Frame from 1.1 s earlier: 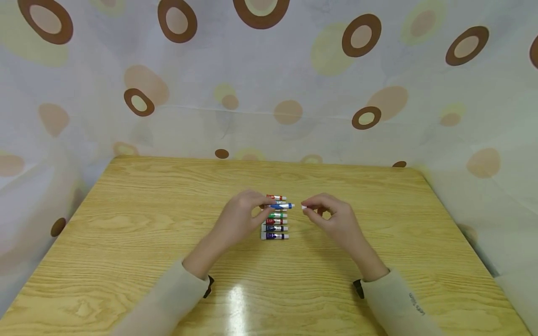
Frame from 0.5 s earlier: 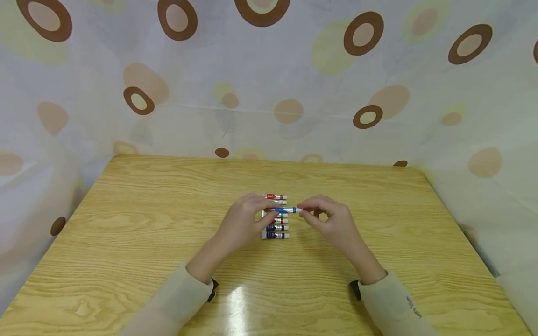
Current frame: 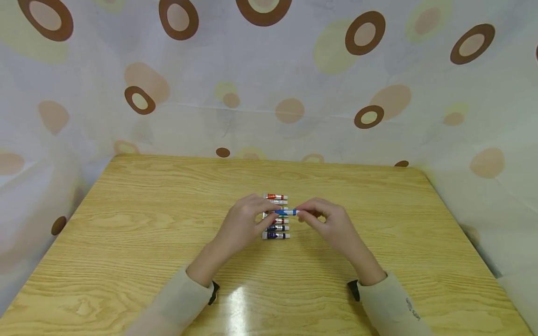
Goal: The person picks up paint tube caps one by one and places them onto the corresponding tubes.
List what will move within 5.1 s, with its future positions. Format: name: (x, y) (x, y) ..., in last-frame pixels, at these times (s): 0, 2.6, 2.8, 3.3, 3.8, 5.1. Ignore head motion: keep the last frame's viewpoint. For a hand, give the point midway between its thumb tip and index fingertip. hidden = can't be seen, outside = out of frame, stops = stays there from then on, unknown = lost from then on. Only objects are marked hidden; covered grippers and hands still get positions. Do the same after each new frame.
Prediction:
blue paint tube: (283, 213) (279, 217) (279, 217) (279, 220) (281, 223) (278, 244)
small white tube cap: (298, 213) (295, 217) (295, 217) (295, 220) (297, 223) (292, 244)
left hand: (285, 211) (287, 217) (286, 217) (287, 220) (288, 223) (287, 242)
right hand: (302, 211) (300, 217) (299, 217) (299, 221) (301, 224) (311, 231)

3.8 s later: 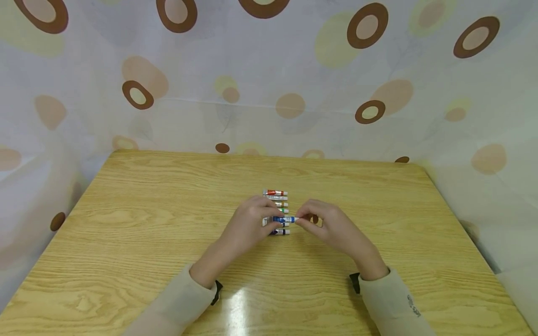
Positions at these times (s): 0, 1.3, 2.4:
blue paint tube: (281, 219) (278, 240) hidden
small white tube cap: (297, 219) (292, 241) hidden
left hand: (288, 220) (287, 239) unknown
right hand: (301, 220) (311, 228) unknown

